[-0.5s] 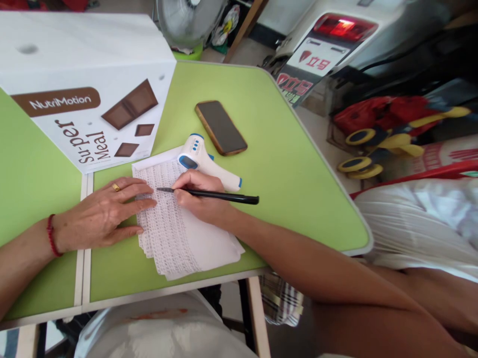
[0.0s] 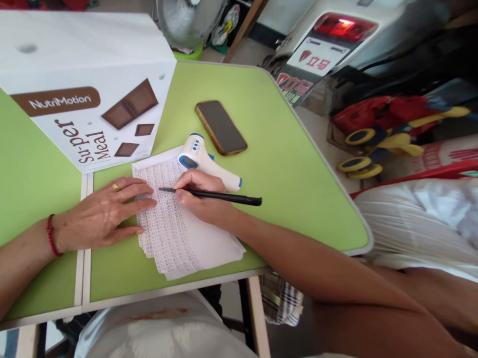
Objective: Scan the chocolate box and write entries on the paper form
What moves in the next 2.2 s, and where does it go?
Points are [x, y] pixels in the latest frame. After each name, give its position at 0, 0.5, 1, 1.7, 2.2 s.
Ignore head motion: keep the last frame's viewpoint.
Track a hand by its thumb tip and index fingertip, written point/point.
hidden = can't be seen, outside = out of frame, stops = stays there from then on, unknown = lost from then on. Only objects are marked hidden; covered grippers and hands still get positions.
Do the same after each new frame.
black pen: [211, 195] [212, 194] [214, 193] [210, 181] [212, 185]
left hand: [146, 227]/[157, 205] [146, 227]/[157, 205] [146, 227]/[157, 205] [146, 231]/[156, 206] [143, 217]/[150, 203]

